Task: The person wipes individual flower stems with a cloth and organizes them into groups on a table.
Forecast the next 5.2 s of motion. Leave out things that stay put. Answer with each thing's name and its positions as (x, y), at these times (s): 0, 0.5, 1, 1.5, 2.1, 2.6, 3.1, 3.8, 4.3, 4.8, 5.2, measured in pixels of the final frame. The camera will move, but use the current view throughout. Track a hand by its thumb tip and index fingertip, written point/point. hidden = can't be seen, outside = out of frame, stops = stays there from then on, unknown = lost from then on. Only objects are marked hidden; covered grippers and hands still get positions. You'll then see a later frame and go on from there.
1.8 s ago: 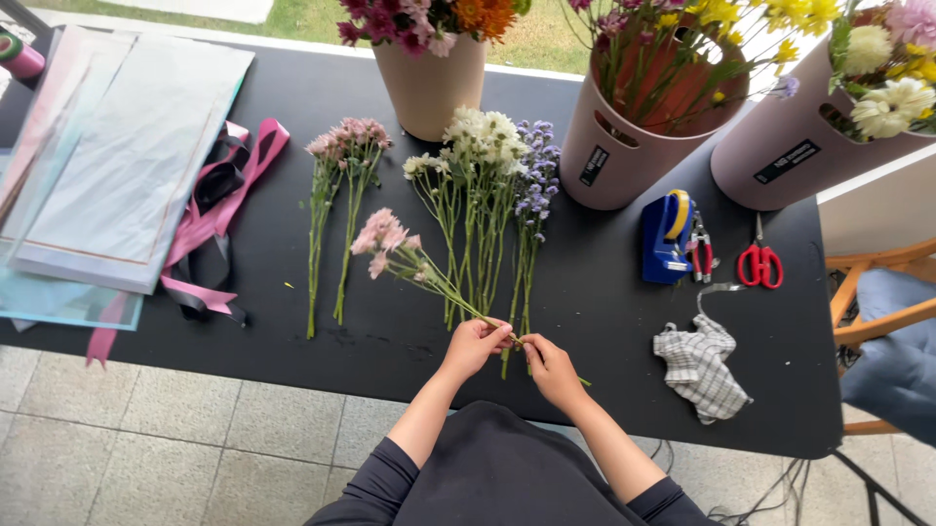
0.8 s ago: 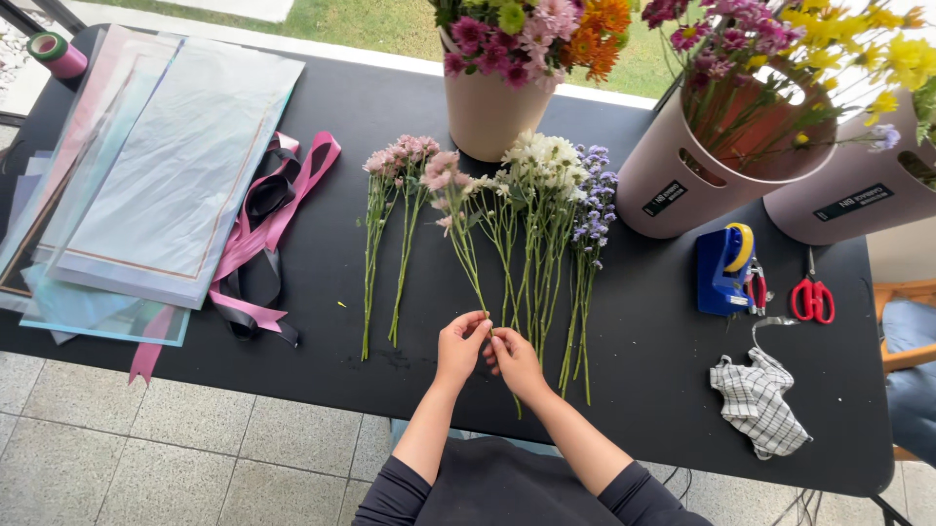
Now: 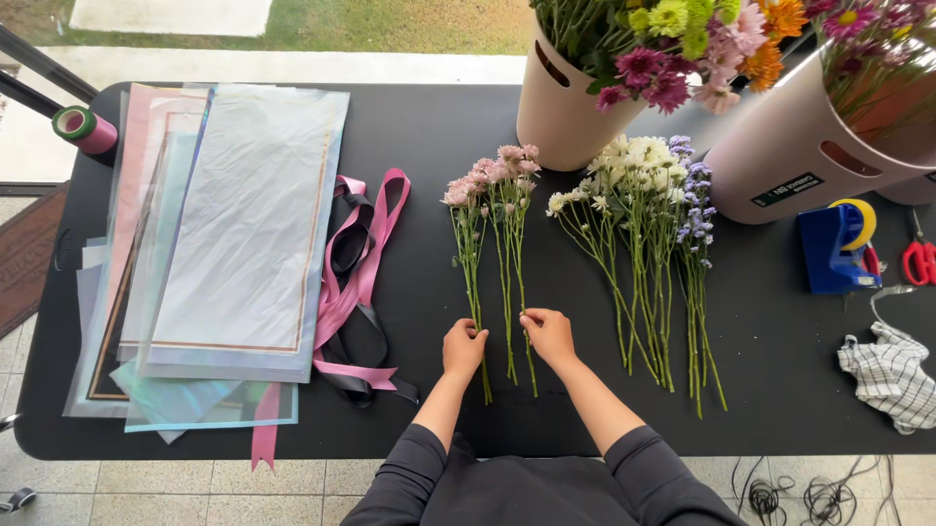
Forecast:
pink flower stem: hidden hidden hidden hidden (468, 267) (501, 269) (515, 262) (550, 284) (616, 315) (638, 333) (654, 337)
pink flower stem: (471, 285) (463, 284) (453, 282) (452, 281) (459, 276) (454, 289) (460, 294) (476, 301) stops
left hand: (487, 332)/(473, 324) (469, 330)/(469, 325) (461, 328)/(461, 323) (466, 329)/(466, 323) (475, 331)/(476, 324) (468, 339)/(469, 333) (477, 338)/(465, 330) (563, 318)/(536, 302) (657, 332)/(641, 320) (683, 341)/(670, 330) (693, 340)/(689, 332)
right hand: (522, 317)/(520, 313) (520, 299)/(520, 296) (513, 302)/(519, 297) (502, 311)/(508, 299) (476, 348)/(474, 339) (496, 336)/(494, 328) (523, 340)/(521, 330) (595, 366)/(589, 354) (701, 379)/(690, 368) (735, 374)/(730, 368) (759, 365)/(757, 360)

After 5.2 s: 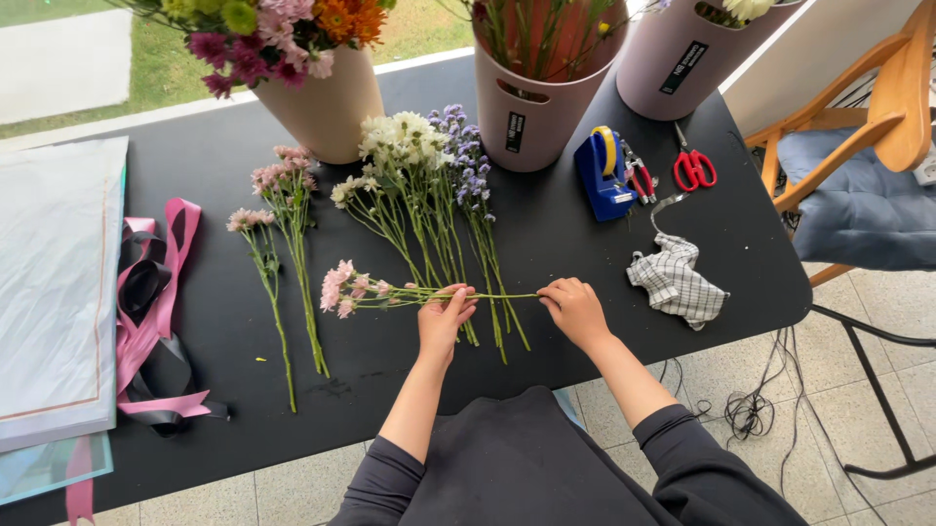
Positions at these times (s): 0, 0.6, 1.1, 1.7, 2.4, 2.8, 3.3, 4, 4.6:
checkered cloth: (676, 281) (670, 275) (652, 264) (623, 282) (644, 270) (649, 268) (647, 267) (628, 269) (629, 266)
pink flower stem: (436, 297) (500, 288) (519, 297) (525, 297) (533, 263) (540, 256) (539, 257) (519, 277) (508, 272)
left hand: (463, 290)/(464, 284) (515, 281)/(514, 276) (534, 286)/(532, 281) (568, 284)/(558, 274) (579, 269)/(566, 251) (588, 263)/(571, 243) (592, 258)/(573, 242) (593, 261)/(594, 260) (570, 257)/(576, 257)
right hand: (542, 298)/(541, 295) (649, 302)/(653, 257) (652, 287)/(653, 243) (624, 294)/(608, 273) (638, 281)/(630, 254) (646, 279)/(637, 254) (641, 276)/(635, 253) (621, 283)/(617, 256) (635, 277)/(620, 251)

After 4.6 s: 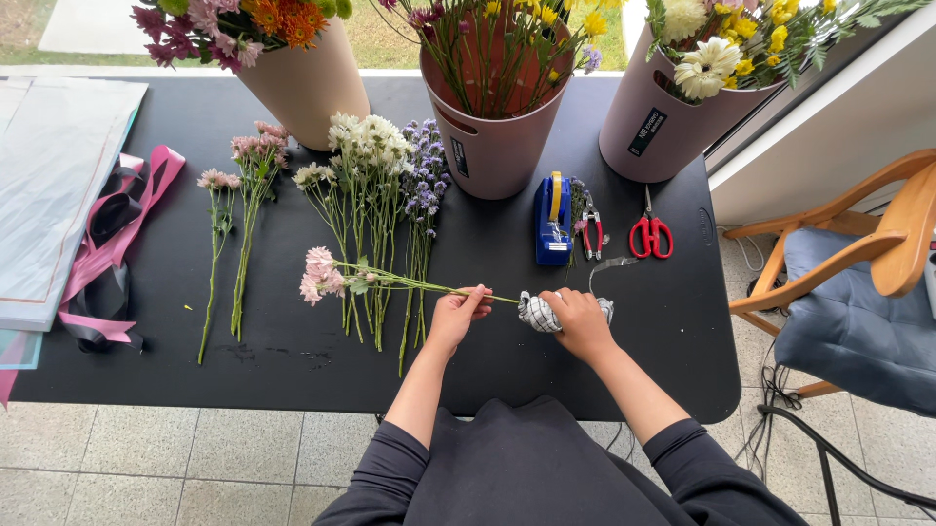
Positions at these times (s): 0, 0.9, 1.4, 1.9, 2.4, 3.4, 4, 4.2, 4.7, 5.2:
checkered cloth: (547, 313) (557, 317) (566, 319) (572, 317) (602, 313) (526, 316) (547, 317) (551, 314) (570, 315) (594, 325)
left hand: (481, 287)/(490, 290) (481, 292)/(484, 285) (476, 289)/(477, 286) (469, 287)/(469, 287) (461, 289)/(462, 288) (488, 294)/(493, 288) (484, 295)/(486, 287) (473, 291)/(476, 283) (459, 295)/(462, 288) (454, 300)/(455, 293)
right hand: (557, 326)/(543, 296) (557, 325)/(565, 310) (566, 327)/(572, 311) (571, 324)/(578, 308) (590, 317)/(601, 286) (520, 330)/(521, 309) (547, 324)/(553, 308) (551, 322)/(557, 305) (570, 323)/(575, 303) (553, 327)/(551, 297)

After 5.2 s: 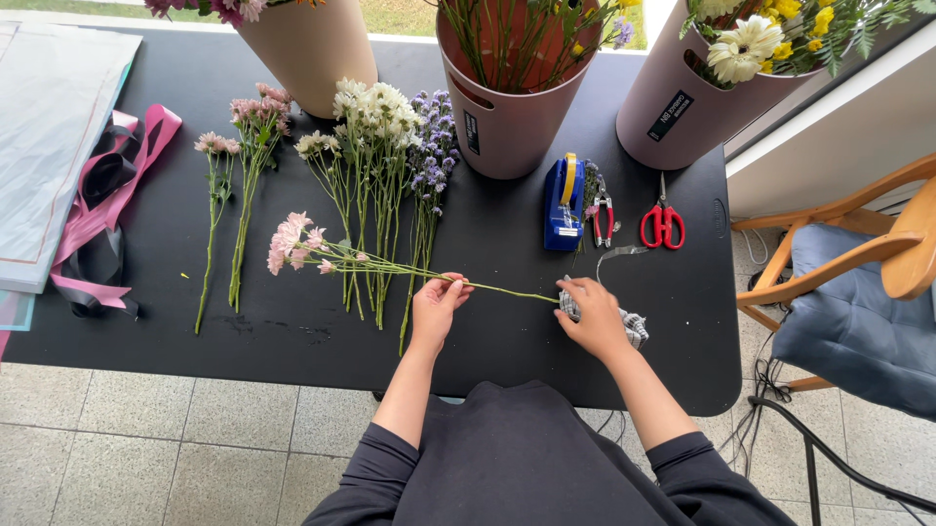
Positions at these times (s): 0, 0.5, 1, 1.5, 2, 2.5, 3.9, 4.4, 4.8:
pink flower stem: (415, 272) (390, 271) (323, 254) (313, 242) (282, 229) (249, 218) hidden hidden hidden
pink flower stem: (212, 231) (212, 231) (212, 231) (212, 231) (212, 231) (212, 231) (217, 189) (284, 232) (299, 239)
left hand: (460, 282)/(461, 275) (431, 282)/(435, 275) (375, 293)/(380, 286) (341, 284)/(342, 275) (289, 267)/(292, 259) (228, 260)/(231, 252) (241, 252)/(247, 246) (322, 252)/(329, 248) (338, 253)/(344, 248)
right hand: (559, 314)/(558, 283) (524, 307)/(522, 298) (396, 321)/(395, 316) (348, 317)/(351, 314) (296, 300)/(299, 296) (245, 274)/(251, 271) (253, 272)/(251, 277) (382, 291)/(384, 291) (452, 297)/(449, 289)

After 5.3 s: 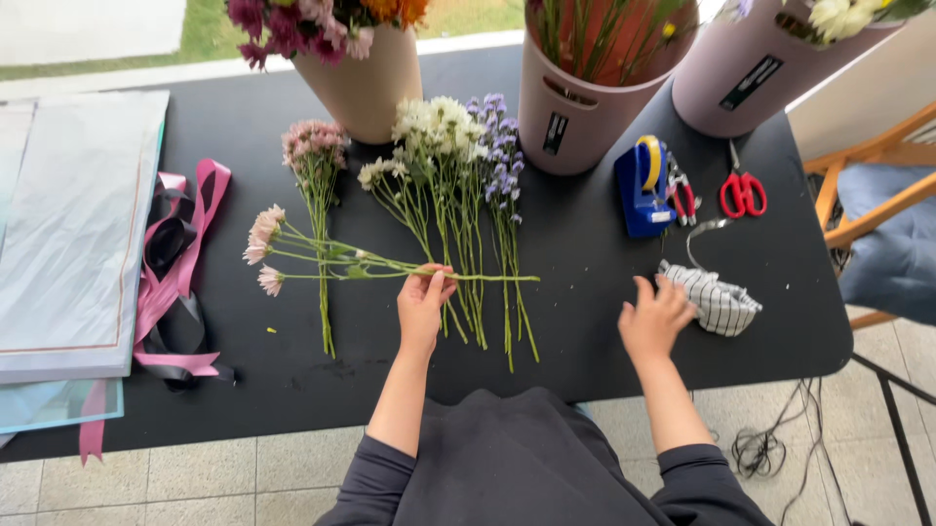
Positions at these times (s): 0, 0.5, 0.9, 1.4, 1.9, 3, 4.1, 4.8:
checkered cloth: (712, 300) (702, 292) (642, 291) (646, 303) (663, 306) (687, 286) (713, 291) (713, 291)
pink flower stem: (392, 267) (477, 270) (544, 280) (557, 290) (564, 291) (542, 273) (496, 250) (400, 243)
left hand: (440, 272)/(441, 266) (526, 267)/(526, 262) (605, 281)/(603, 274) (628, 290)/(628, 283) (625, 290)/(622, 281) (612, 288)/(613, 283) (491, 372)/(494, 371) (413, 362)/(426, 352)
right hand: (628, 307)/(637, 279) (689, 293)/(711, 271) (648, 311)/(649, 265) (657, 306)/(663, 293) (678, 312)/(687, 295) (695, 304)/(700, 257) (489, 278)/(481, 268) (394, 261)/(394, 259)

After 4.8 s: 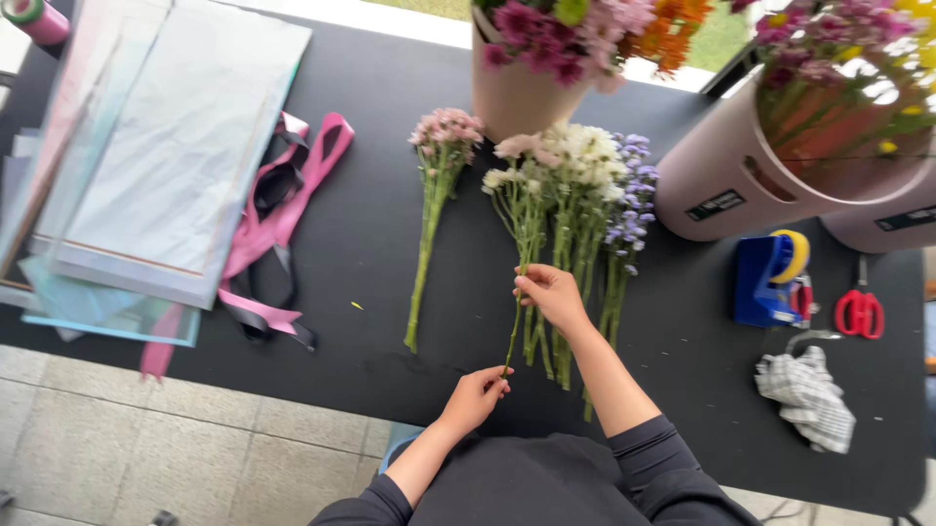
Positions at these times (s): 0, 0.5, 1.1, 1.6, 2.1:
pink flower stem: (524, 260) (440, 237) hidden hidden hidden
left hand: (501, 381)/(512, 374) (402, 346)/(402, 328) (421, 350)/(426, 329) (396, 327)/(398, 305) (357, 284)/(348, 192)
right hand: (517, 278)/(514, 275) (443, 222)/(448, 218) (414, 233)/(458, 210) (430, 230)/(452, 212) (412, 276)/(426, 259)

